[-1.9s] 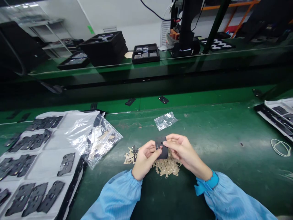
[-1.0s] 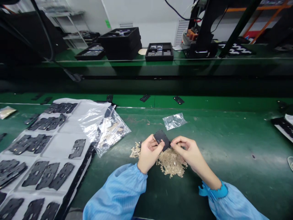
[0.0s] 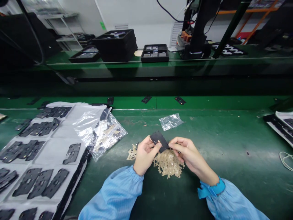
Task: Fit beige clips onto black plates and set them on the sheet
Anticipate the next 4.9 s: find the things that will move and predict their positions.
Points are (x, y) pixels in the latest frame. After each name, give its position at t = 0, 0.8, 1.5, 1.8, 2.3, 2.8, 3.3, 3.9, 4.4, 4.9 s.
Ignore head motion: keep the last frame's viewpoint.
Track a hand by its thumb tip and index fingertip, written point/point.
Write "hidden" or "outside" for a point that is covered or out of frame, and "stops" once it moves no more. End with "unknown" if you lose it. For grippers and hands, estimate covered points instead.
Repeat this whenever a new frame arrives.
black plastic plate: (159, 141) (159, 141) (160, 141) (161, 142) (161, 144) (161, 146) (161, 150) (161, 154) stops
left hand: (162, 143)/(161, 139) (162, 144)/(161, 141) (163, 144)/(161, 142) (163, 145)/(161, 142) (163, 148)/(162, 141) (160, 148)/(162, 145) (163, 146)/(163, 149) (162, 144)/(160, 144) (161, 144)/(161, 144) (163, 147)/(161, 147)
right hand: (170, 143)/(171, 147) (168, 143)/(170, 145) (170, 142)/(171, 145) (171, 143)/(173, 147) (172, 143)/(168, 142) (167, 148)/(167, 145) (166, 148)/(163, 148) (165, 148)/(164, 148) (164, 149)/(163, 150) (165, 151)/(164, 153)

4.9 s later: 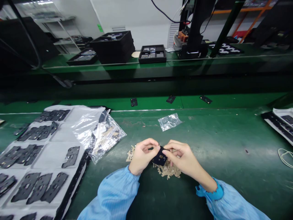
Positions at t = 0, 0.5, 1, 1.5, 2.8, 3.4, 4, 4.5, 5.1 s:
black plastic plate: (160, 156) (160, 153) (163, 149) hidden (158, 158) (175, 112) (186, 100) stops
black plastic plate: (171, 99) (171, 99) (171, 99) (171, 99) (171, 99) (171, 99) (196, 94) (215, 99) (159, 161)
left hand: (161, 147)/(159, 147) (160, 146)/(160, 146) (160, 149)/(163, 149) (161, 153)/(167, 150) (159, 146)/(161, 146) (150, 137)/(151, 131) (151, 137)/(152, 136) unknown
right hand: (163, 151)/(162, 154) (166, 149)/(163, 151) (172, 152)/(163, 152) (171, 151)/(164, 153) (164, 152)/(164, 153) (178, 115)/(175, 115) (186, 93)/(187, 90) (201, 101)/(202, 98) (163, 157)/(157, 154)

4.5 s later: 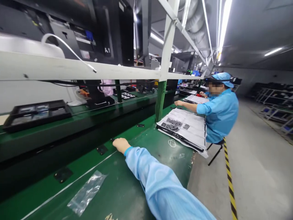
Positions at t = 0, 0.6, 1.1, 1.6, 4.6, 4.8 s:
black plastic plate: (113, 141) outside hidden hidden hidden hidden
right hand: (110, 144)/(112, 140) outside (93, 196)/(91, 198) (96, 192)/(96, 194) unknown

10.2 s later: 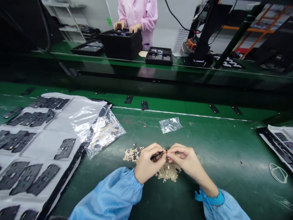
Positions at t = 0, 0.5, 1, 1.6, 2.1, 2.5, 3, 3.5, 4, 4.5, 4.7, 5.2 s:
black plastic plate: (157, 156) (157, 154) (157, 157) (155, 154) (153, 149) (148, 146) (154, 141) (155, 141) (155, 142) (156, 143) (157, 144) (158, 145)
small clip with beige backing: (167, 152) (178, 141) (166, 150) (164, 149) (166, 150) (161, 149) (161, 147) (160, 148) hidden hidden hidden hidden
left hand: (164, 154)/(167, 155) (161, 152)/(166, 152) (163, 153)/(167, 150) (162, 150)/(167, 145) (165, 148)/(166, 150) (154, 143)/(152, 143) (157, 142)/(156, 137) (158, 141)/(157, 137) (158, 142)/(157, 137) (159, 142)/(158, 138) (160, 143)/(158, 138) (161, 145)/(160, 139)
right hand: (167, 154)/(166, 157) (179, 143)/(179, 143) (168, 149)/(168, 151) (167, 152)/(165, 148) (168, 149)/(168, 152) (170, 150)/(165, 150) (170, 148)/(162, 150) (169, 148)/(164, 156) (169, 146)/(162, 147) (171, 146)/(164, 148) (170, 146)/(165, 148) (166, 151)/(166, 152)

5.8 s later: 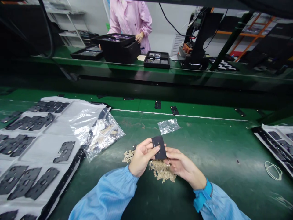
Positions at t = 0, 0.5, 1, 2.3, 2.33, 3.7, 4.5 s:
black plastic plate: (159, 148) (158, 146) (160, 151) hidden hidden (191, 113) (198, 112)
black plastic plate: (174, 111) (174, 111) (174, 111) (174, 111) (174, 111) (174, 111) (173, 92)
left hand: (160, 147)/(160, 141) (160, 148)/(155, 150) (159, 148)/(161, 147) (173, 156)/(182, 146) (176, 152)/(184, 140) (158, 96)/(156, 94) (150, 98)/(149, 97)
right hand: (165, 155)/(163, 151) (167, 151)/(165, 148) (165, 153)/(163, 153) (174, 149)/(171, 155) (179, 143)/(175, 149) (190, 111)/(188, 111) (170, 101)/(170, 102)

